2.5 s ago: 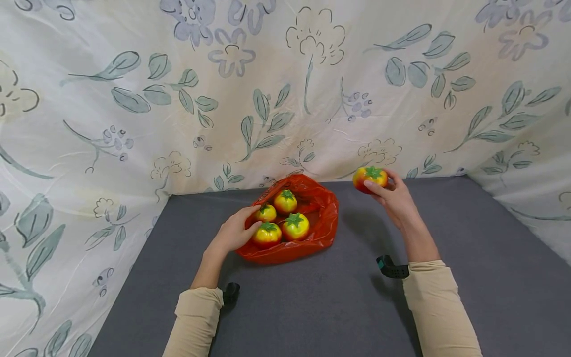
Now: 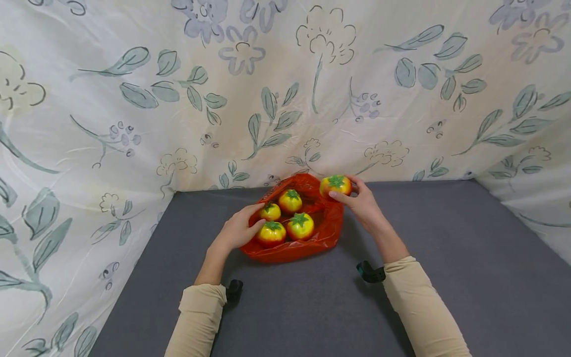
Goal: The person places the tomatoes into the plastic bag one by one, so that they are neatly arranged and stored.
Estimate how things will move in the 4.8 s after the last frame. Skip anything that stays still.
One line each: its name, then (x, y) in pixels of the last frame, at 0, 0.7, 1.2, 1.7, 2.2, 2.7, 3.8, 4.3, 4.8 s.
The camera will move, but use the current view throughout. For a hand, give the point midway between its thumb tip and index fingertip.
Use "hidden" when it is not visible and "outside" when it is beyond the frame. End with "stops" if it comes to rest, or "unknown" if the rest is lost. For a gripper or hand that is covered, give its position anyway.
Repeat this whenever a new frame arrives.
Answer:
large red and yellow tomato: (335, 187) (320, 194) (315, 198) (313, 202) (312, 204) (311, 206) stops
right hand: (341, 183) (325, 190) (318, 194) (317, 198) (316, 200) stops

